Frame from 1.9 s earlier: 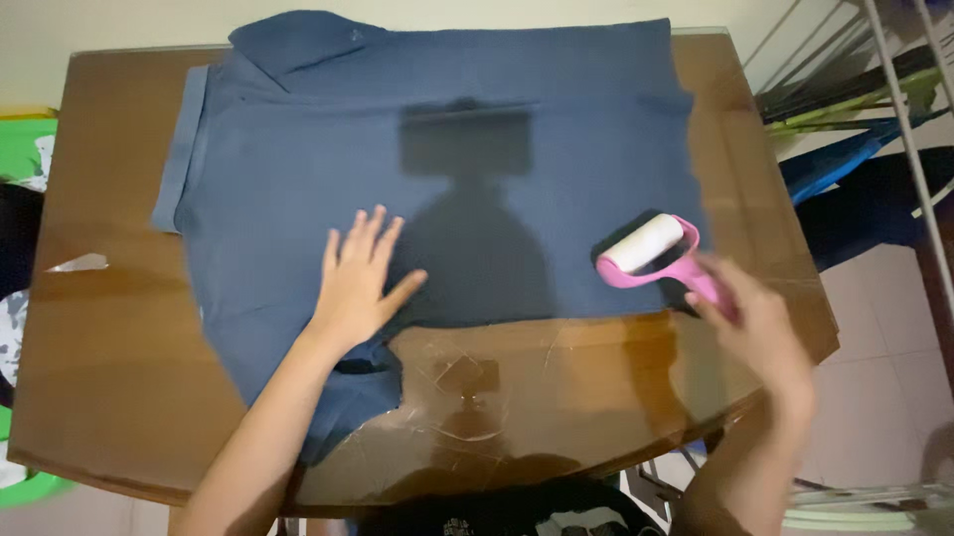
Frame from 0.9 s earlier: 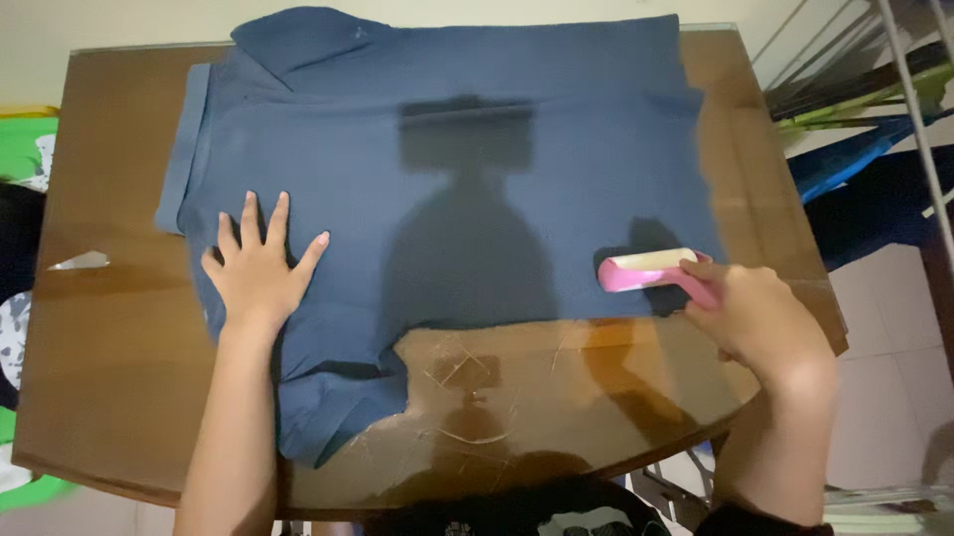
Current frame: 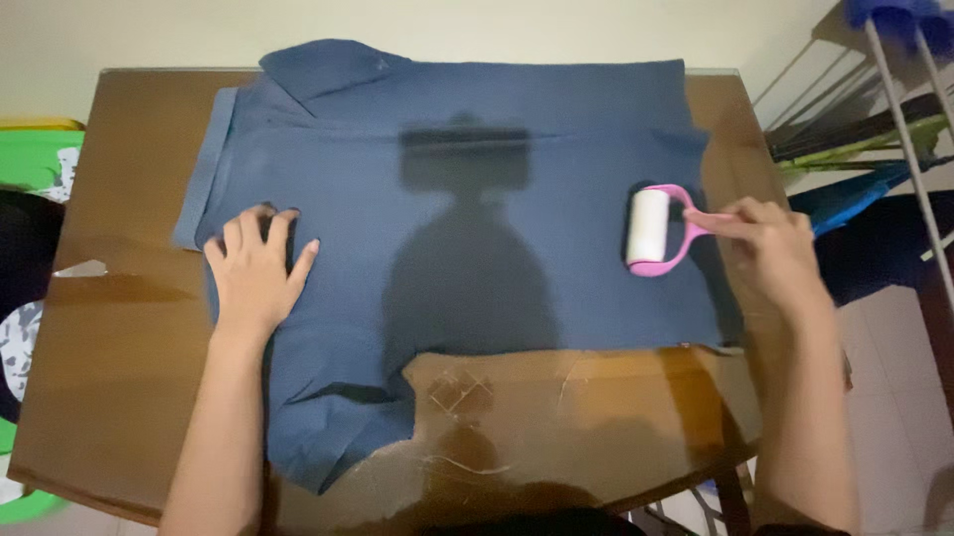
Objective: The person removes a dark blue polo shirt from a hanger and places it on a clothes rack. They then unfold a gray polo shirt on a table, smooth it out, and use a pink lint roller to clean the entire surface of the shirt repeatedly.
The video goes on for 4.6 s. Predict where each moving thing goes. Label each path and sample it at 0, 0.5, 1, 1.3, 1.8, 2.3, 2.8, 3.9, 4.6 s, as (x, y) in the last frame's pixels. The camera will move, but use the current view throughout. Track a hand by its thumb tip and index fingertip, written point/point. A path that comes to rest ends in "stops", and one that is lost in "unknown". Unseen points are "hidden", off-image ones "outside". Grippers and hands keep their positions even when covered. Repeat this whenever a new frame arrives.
pink lint roller: (666, 229) (399, 214) (373, 206) (264, 217) (413, 208) (401, 232) (355, 260) (591, 262) (461, 276)
left hand: (315, 246)/(292, 208) (243, 236)/(231, 203) (211, 233)/(208, 208) (201, 230)/(201, 207) (231, 234)/(203, 205) (251, 235)/(251, 199) (251, 236)/(247, 199) (338, 269)/(325, 221) (417, 344)/(401, 244)
right hand: (726, 239)/(690, 224) (475, 220)/(416, 204) (418, 192)/(372, 192) (333, 215)/(270, 202) (484, 202)/(426, 199) (475, 215)/(412, 216) (435, 262)/(362, 251) (669, 271)/(605, 252) (545, 282)/(481, 267)

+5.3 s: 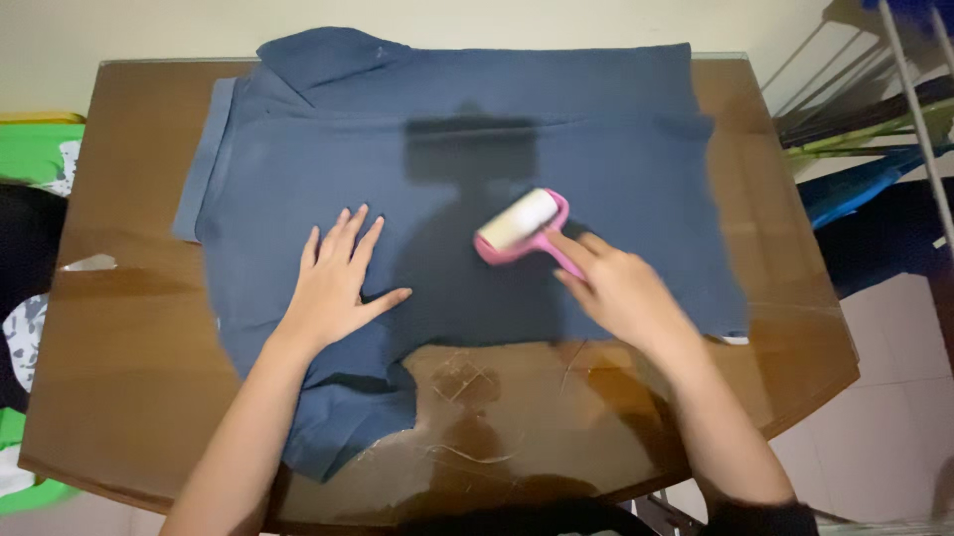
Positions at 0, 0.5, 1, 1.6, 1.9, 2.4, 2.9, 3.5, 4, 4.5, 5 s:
pink lint roller: (526, 231) (478, 166) (540, 190) (597, 221) (608, 133) (646, 163) (661, 216) (673, 191) (689, 269) (434, 267) (505, 267)
left hand: (407, 293)/(376, 218) (397, 281)/(366, 217) (382, 271)/(346, 212) (379, 270)/(345, 211) (377, 271)/(343, 212) (377, 270)/(343, 212) (376, 271)/(341, 212) (336, 250)/(291, 201) (274, 240)/(247, 205) (230, 238)/(182, 213) (225, 237)/(172, 213)
right hand: (563, 279)/(550, 234) (482, 200)/(488, 174) (549, 215)/(556, 210) (618, 237)/(619, 222) (611, 171)/(623, 137) (664, 185)/(669, 165) (687, 243)/(687, 215) (689, 239)/(693, 191) (767, 302)/(742, 265) (508, 267)/(450, 252) (585, 266)/(516, 253)

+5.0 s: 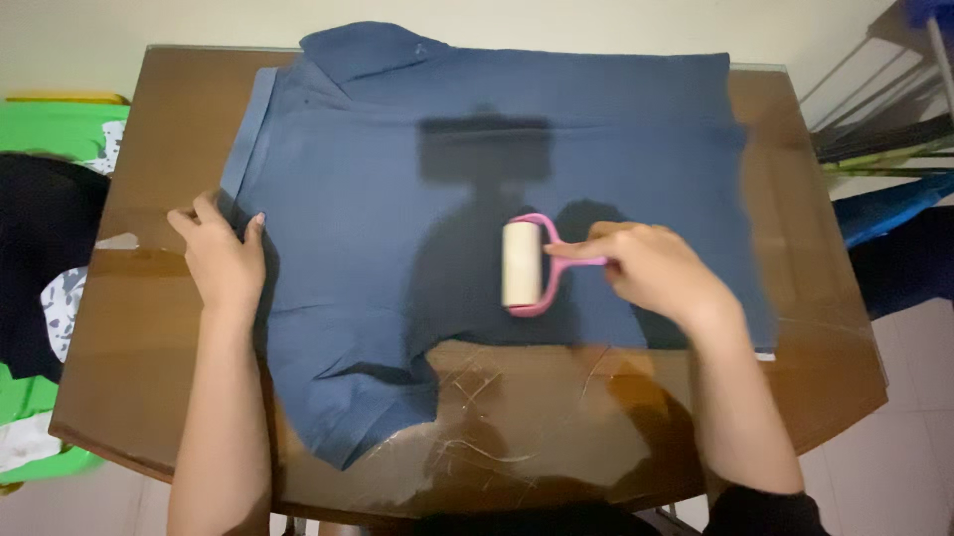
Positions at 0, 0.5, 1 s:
pink lint roller: (535, 264) (314, 225) (357, 227)
left hand: (259, 220)/(211, 193) (254, 214)/(253, 179) (256, 215)/(246, 182)
right hand: (616, 268)/(547, 251) (366, 267)/(330, 217) (378, 247)/(376, 227)

